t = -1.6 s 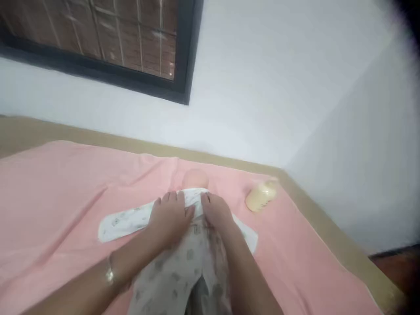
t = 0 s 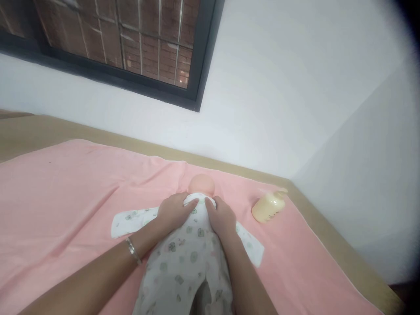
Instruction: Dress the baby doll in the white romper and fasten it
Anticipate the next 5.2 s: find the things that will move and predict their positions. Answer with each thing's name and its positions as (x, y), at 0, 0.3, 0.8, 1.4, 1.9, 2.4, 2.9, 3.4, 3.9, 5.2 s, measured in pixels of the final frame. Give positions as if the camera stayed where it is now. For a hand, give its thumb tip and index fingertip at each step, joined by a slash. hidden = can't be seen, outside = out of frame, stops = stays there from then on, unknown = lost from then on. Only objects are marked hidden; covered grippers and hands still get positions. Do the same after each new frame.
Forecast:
right hand: (209, 199)/(211, 207) (209, 199)/(211, 207) (209, 199)/(211, 208) (209, 199)/(211, 207) (209, 199)/(211, 208) (209, 198)/(211, 208) (209, 199)/(212, 208) (209, 199)/(212, 208) (207, 204)/(209, 219) (207, 206)/(208, 223)

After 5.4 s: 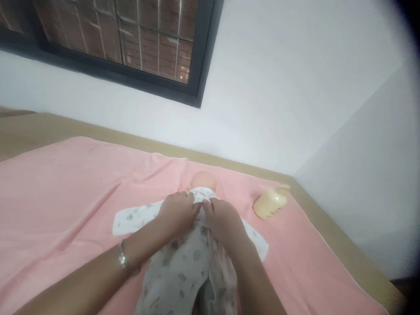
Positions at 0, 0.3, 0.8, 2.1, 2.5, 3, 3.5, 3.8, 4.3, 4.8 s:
left hand: (194, 210)/(195, 209) (198, 212)/(193, 216) (196, 204)/(191, 208) (192, 213)/(191, 213) (194, 208)/(190, 212) (195, 212)/(189, 218) (199, 203)/(190, 207) (197, 201)/(194, 204) (200, 200)/(194, 202) (200, 199)/(192, 204)
right hand: (208, 203)/(208, 213) (210, 197)/(209, 206) (208, 202)/(210, 220) (209, 197)/(210, 209) (207, 202)/(210, 215) (211, 198)/(213, 212) (210, 197)/(212, 208) (207, 206)/(209, 216) (211, 197)/(211, 206) (213, 196)/(212, 203)

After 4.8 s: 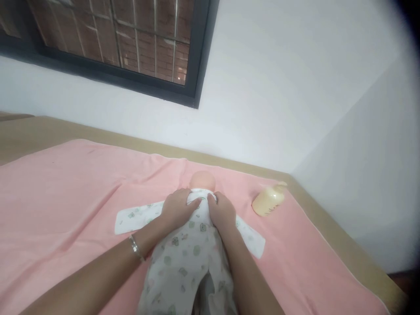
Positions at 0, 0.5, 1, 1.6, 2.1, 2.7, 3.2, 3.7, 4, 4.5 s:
left hand: (200, 198)/(191, 203) (200, 198)/(191, 202) (200, 198)/(192, 202) (199, 204)/(195, 206) (197, 199)/(194, 203) (197, 199)/(194, 204) (196, 206)/(192, 212) (193, 213)/(192, 214) (194, 205)/(191, 209) (199, 198)/(192, 202)
right hand: (212, 195)/(212, 202) (211, 195)/(212, 203) (212, 194)/(212, 202) (205, 198)/(207, 208) (208, 206)/(208, 216) (209, 203)/(210, 214) (212, 196)/(211, 206) (211, 205)/(210, 210) (210, 202)/(210, 209) (209, 196)/(210, 205)

